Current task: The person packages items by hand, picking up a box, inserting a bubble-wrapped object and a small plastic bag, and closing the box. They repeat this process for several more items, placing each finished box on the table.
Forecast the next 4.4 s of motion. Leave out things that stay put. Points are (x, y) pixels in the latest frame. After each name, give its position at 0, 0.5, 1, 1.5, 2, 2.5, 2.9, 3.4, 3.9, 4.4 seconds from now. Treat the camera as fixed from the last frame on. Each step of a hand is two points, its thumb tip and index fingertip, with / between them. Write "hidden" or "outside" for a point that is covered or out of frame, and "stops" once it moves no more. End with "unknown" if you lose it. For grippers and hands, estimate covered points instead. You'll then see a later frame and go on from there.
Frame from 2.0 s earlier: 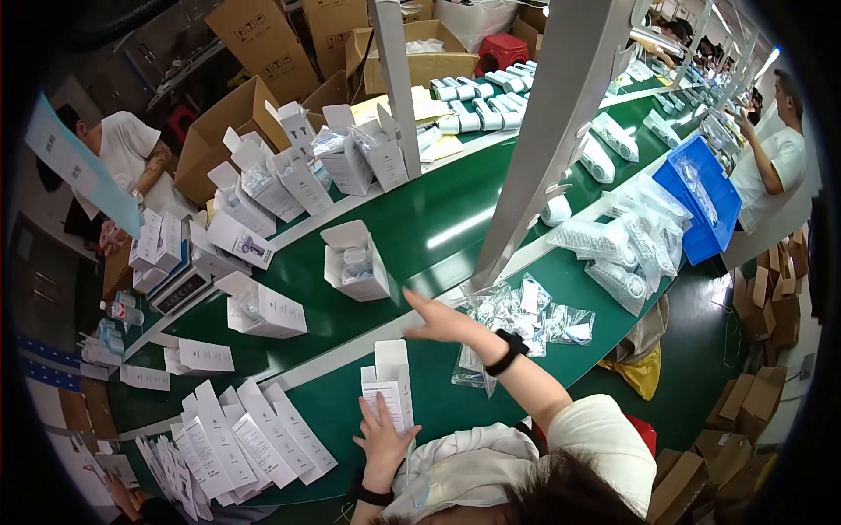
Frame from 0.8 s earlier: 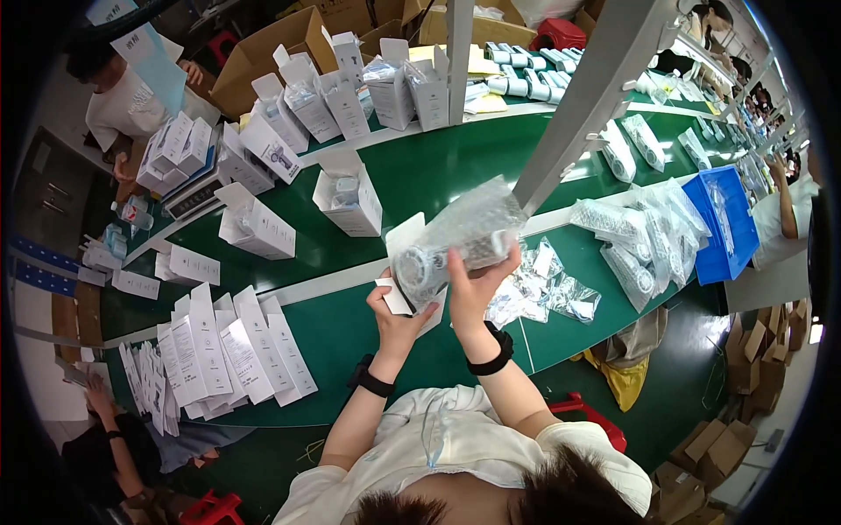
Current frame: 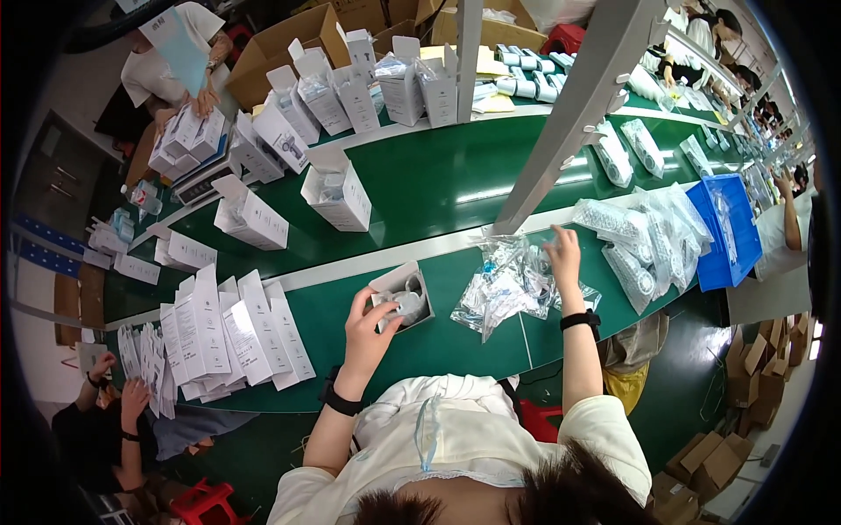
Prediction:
white carton box: (399, 298) (390, 296) (388, 286) (390, 249) (385, 175) stops
white carton box: (246, 339) (246, 339) (246, 339) (249, 337) (380, 315) (392, 284) (420, 259) (405, 271) (397, 296) (386, 299)
bubble-wrapped handheld fan: (405, 302) (393, 297) (392, 283) (390, 243) (386, 164) stops
bubble-wrapped handheld fan: hidden hidden hidden (591, 158) (591, 158) (589, 178) (522, 232) (436, 273) (404, 303) (379, 305)
small plastic accessory bag: (545, 262) (378, 308) (380, 293) (397, 261) (384, 177) stops
small plastic accessory bag: (574, 296) (574, 296) (574, 296) (574, 296) (574, 296) (574, 296) (574, 296) (574, 296) (576, 298) (499, 273)
left hand: (401, 320)/(391, 304) (387, 293)/(380, 290) (388, 296)/(381, 291) (281, 353)/(245, 322) (376, 319)/(345, 284) (394, 307)/(358, 252) (429, 302)/(403, 266) (428, 310)/(389, 288) (396, 316)/(384, 301) (387, 295)/(380, 291)
right hand: (542, 251)/(552, 227) (397, 334)/(392, 325) (408, 322)/(400, 310) (395, 284)/(410, 223) (484, 275)/(480, 257) (600, 216)/(599, 187) (525, 229)/(566, 209) (414, 280)/(421, 248) (557, 295)/(562, 278) (526, 266)/(534, 261)

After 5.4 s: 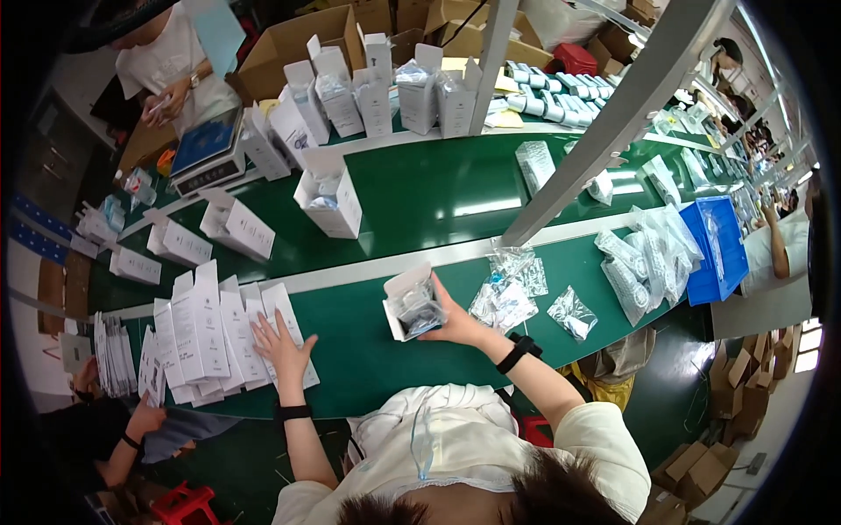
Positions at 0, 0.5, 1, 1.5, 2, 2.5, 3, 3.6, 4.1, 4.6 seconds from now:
white carton box: (414, 304) (441, 178) (352, 204) stops
white carton box: (282, 341) (383, 332) (404, 297) (454, 253) (436, 279) (416, 301) (407, 303) (431, 183) (340, 194) (340, 194)
white carton box: (197, 331) (197, 331) (197, 331) (197, 331) (197, 331) (197, 331) (197, 331) (198, 331) (410, 315) (437, 313)
bubble-wrapped handheld fan: (415, 302) (426, 189) (357, 194) (357, 194) (357, 194) (357, 194) (357, 194) (357, 194) hidden hidden
bubble-wrapped handheld fan: (536, 171) (536, 171) (522, 183) (597, 262) (448, 282) (420, 306) (407, 302) (431, 185) (413, 177) (413, 177)
bubble-wrapped handheld fan: hidden hidden hidden hidden hidden hidden (537, 163) (537, 163) (537, 163) (573, 199)
small plastic accessory bag: (420, 316) (440, 180) (409, 195) (409, 195) (409, 195) (409, 195) (409, 195) (409, 195) hidden hidden
small plastic accessory bag: (503, 304) (503, 304) (503, 304) (503, 304) (503, 304) (503, 310) (409, 308) (428, 200) (410, 190) (410, 190)
left hand: (303, 340)/(282, 313) (375, 341)/(358, 303) (405, 316)/(378, 276) (455, 296)/(430, 270) (435, 311)/(402, 298) (413, 329)/(404, 307) (395, 302)/(391, 298) (218, 355)/(178, 326) (428, 365)/(396, 324) (443, 303)/(425, 267)
right hand: (420, 334)/(431, 270) (429, 228)/(458, 183) (521, 181)/(532, 153) (600, 260)/(624, 245) (459, 300)/(465, 271) (511, 308)/(515, 294) (421, 326)/(411, 319) (418, 220)/(458, 171) (563, 196)/(566, 187) (570, 199)/(579, 184)

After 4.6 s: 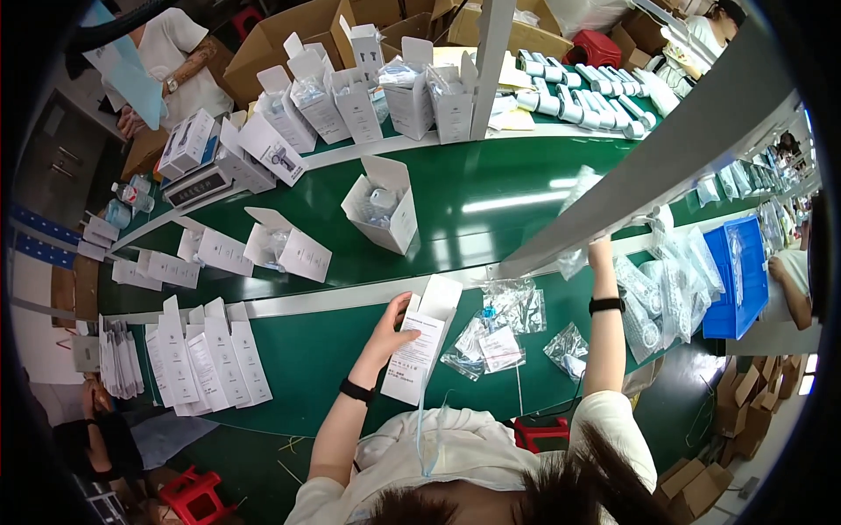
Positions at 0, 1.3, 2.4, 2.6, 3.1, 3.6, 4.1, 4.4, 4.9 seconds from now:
white carton box: (419, 344) (398, 312) (385, 319) (383, 331) (384, 339) (404, 187) (375, 198) stops
white carton box: (206, 367) (206, 367) (206, 367) (206, 367) (207, 364) (344, 346) (371, 350) (367, 329) (417, 297)
bubble-wrapped handheld fan: (578, 223) (396, 343) (380, 336) (377, 337) (383, 342) (412, 183) (387, 192) stops
bubble-wrapped handheld fan: hidden (621, 227) (621, 227) (621, 227) (621, 227) (621, 227) (621, 227) (595, 263) (543, 323)
small plastic accessory bag: (501, 349) (501, 349) (386, 338) (380, 341) (383, 353) (407, 195) (382, 206) stops
left hand: (423, 337)/(407, 294) (417, 356)/(381, 342) (364, 335)/(361, 329) (298, 346)/(291, 334) (235, 376)/(206, 350) (357, 390)/(327, 352) (369, 345)/(353, 311) (370, 338)/(342, 289) (430, 327)/(400, 305)
right hand: (578, 216)/(589, 197) (435, 345)/(440, 313) (384, 377)/(376, 364) (387, 382)/(380, 365) (391, 372)/(389, 329) (397, 209)/(438, 167) (563, 256)/(564, 242) (580, 201)/(585, 198) (590, 294)/(614, 274)

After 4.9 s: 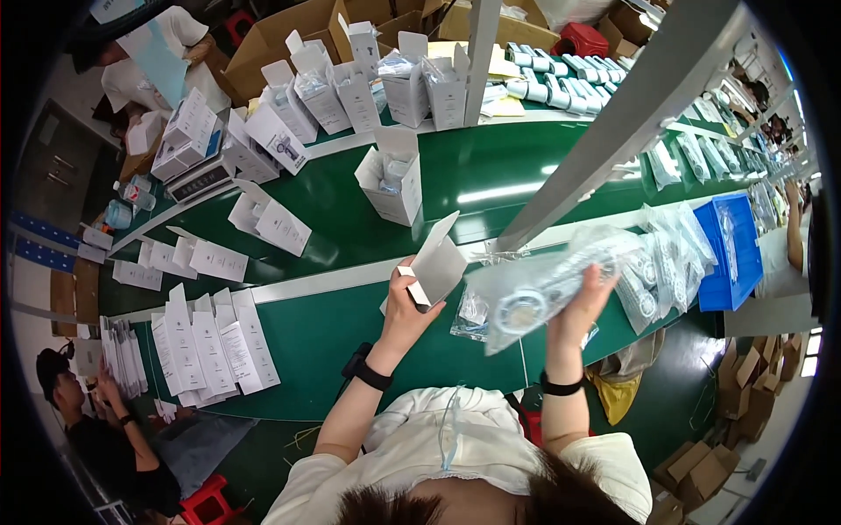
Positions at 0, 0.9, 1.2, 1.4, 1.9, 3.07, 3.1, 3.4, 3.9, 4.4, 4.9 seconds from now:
white carton box: (428, 269) (383, 320) (384, 317) (369, 321) (374, 326) (405, 182) stops
white carton box: (177, 344) (177, 344) (177, 344) (177, 344) (177, 344) (277, 326) (278, 328) (421, 330) (452, 320) (484, 288) (462, 295)
bubble-wrapped handheld fan: (549, 289) (390, 316) (390, 310) (381, 315) (385, 320) (396, 165) (396, 165) hidden hidden hidden hidden
bubble-wrapped handheld fan: (637, 299) (637, 299) (637, 299) (637, 299) (637, 299) (637, 299) (637, 299) (637, 299) (628, 284) (614, 275) (497, 305)
small plastic accessory bag: (470, 316) (477, 312) (391, 329) (384, 320) (401, 325) (392, 175) (392, 175) hidden hidden hidden hidden
left hand: (440, 301)/(412, 277) (389, 326)/(378, 313) (383, 309)/(376, 306) (380, 306)/(373, 304) (175, 381)/(159, 378) (294, 363)/(258, 320) (300, 366)/(261, 320) (426, 379)/(392, 314) (466, 308)/(445, 283) (492, 317)/(477, 274) (491, 328)/(453, 313)
right hand: (592, 258)/(612, 243) (480, 313)/(478, 294) (415, 340)/(408, 335) (406, 359)/(393, 341) (417, 338)/(428, 278) (333, 363)/(320, 326) (335, 373)/(320, 336) (544, 317)/(556, 292) (619, 284)/(626, 267) (631, 263)/(645, 235) (487, 325)/(484, 289)

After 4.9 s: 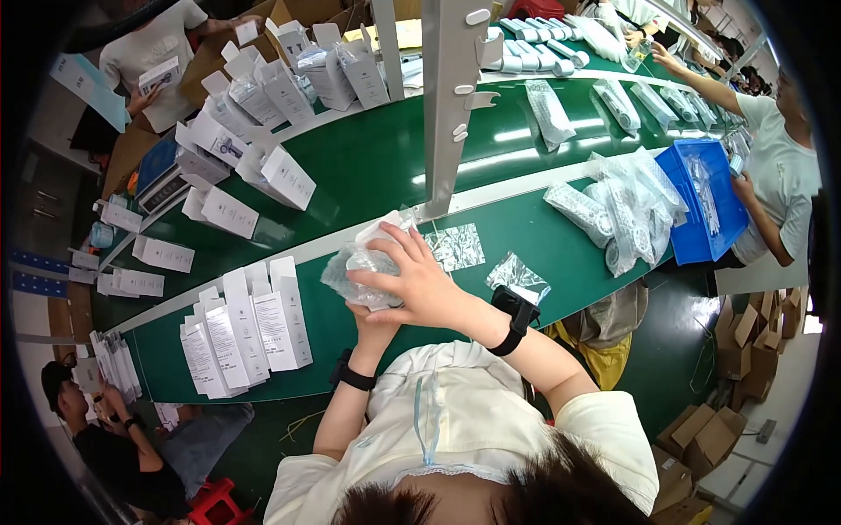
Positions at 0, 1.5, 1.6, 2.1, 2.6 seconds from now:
white carton box: (381, 269) (432, 297) (437, 295) (412, 289) (414, 285)
bubble-wrapped handheld fan: (360, 273) (421, 302) (427, 301) (401, 295) hidden
small plastic accessory bag: (518, 278) (518, 278) (518, 278) (494, 286) (421, 274)
left hand: (410, 300)/(363, 287) (410, 312)/(406, 309) (415, 310)/(412, 306) (395, 299)/(392, 299) (393, 296)/(390, 296)
right hand: (378, 295)/(364, 259) (463, 298)/(443, 289) (469, 304)/(446, 291) (473, 298)/(451, 277) (444, 300)/(418, 299)

